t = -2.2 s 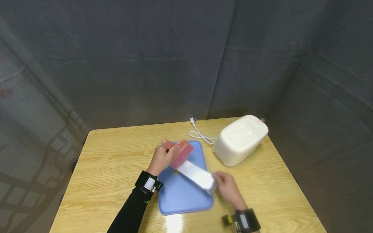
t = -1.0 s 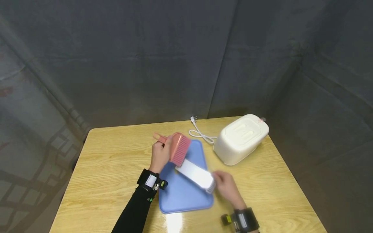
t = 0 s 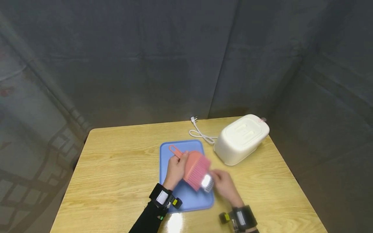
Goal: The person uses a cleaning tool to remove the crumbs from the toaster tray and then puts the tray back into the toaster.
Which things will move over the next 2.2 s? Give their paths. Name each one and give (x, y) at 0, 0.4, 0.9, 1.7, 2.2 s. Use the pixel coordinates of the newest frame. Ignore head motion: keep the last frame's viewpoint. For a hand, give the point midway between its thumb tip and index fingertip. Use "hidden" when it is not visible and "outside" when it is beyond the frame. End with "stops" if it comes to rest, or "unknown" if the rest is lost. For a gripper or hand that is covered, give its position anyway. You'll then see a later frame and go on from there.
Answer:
pink hand brush: (193, 167) (190, 166) (186, 163) (178, 159) (175, 159)
metal toaster crumb tray: (206, 181) (204, 179) (201, 177) (197, 174) (196, 173)
left hand: (189, 160) (186, 159) (180, 156) (173, 153) (170, 151)

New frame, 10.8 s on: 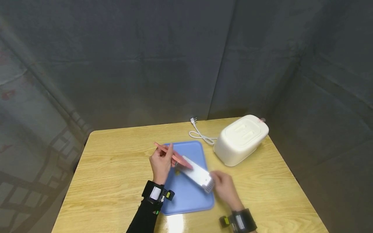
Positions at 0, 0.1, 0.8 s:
left hand: (173, 149) (174, 151) (171, 157)

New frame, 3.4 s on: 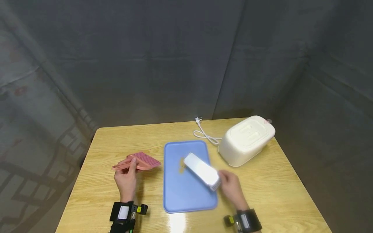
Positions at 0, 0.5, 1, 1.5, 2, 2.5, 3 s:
left hand: (133, 160) (136, 164) (140, 165) (140, 169) (141, 176) (144, 183) (144, 183)

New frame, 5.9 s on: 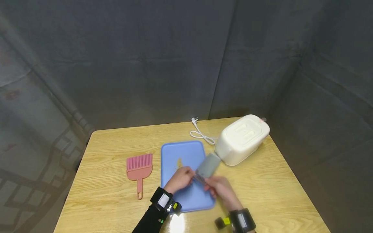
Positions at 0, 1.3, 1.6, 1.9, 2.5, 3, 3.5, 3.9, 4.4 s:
metal toaster crumb tray: (208, 168) (212, 165) (212, 164) (212, 165) (213, 164) (212, 163) (212, 164) (213, 163) (216, 160)
left hand: (196, 176) (197, 173) (197, 172) (198, 171) (198, 171) (198, 170) (198, 170) (199, 169) (202, 165)
right hand: (206, 184) (207, 183) (207, 182) (224, 164) (238, 139) (232, 136) (231, 137) unknown

